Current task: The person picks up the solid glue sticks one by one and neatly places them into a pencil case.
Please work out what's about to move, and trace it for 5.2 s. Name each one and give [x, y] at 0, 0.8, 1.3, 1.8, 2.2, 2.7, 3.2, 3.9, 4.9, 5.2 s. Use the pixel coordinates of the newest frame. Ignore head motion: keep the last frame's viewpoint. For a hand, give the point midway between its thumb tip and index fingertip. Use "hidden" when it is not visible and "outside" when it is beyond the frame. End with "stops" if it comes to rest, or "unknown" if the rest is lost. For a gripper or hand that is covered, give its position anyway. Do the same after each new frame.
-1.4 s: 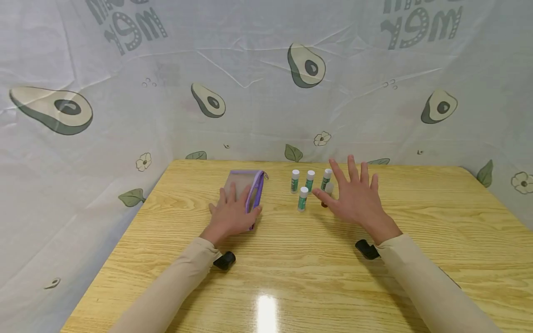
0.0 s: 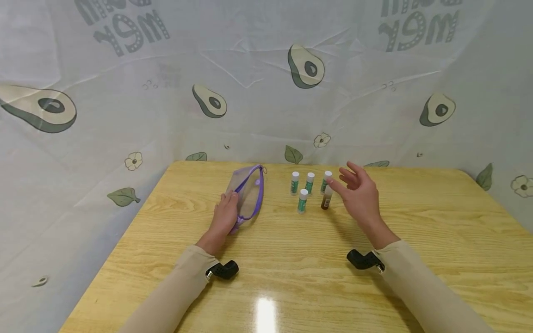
brown glue stick with translucent cap: [326, 197] [328, 197] [327, 196] [327, 196] [327, 197] [329, 184] [324, 173] [317, 166] [313, 157] [311, 154]
right hand: [344, 169] [334, 183] [330, 187] [330, 191] [330, 191] [333, 177] [330, 164] [322, 156] [319, 147] [315, 145]

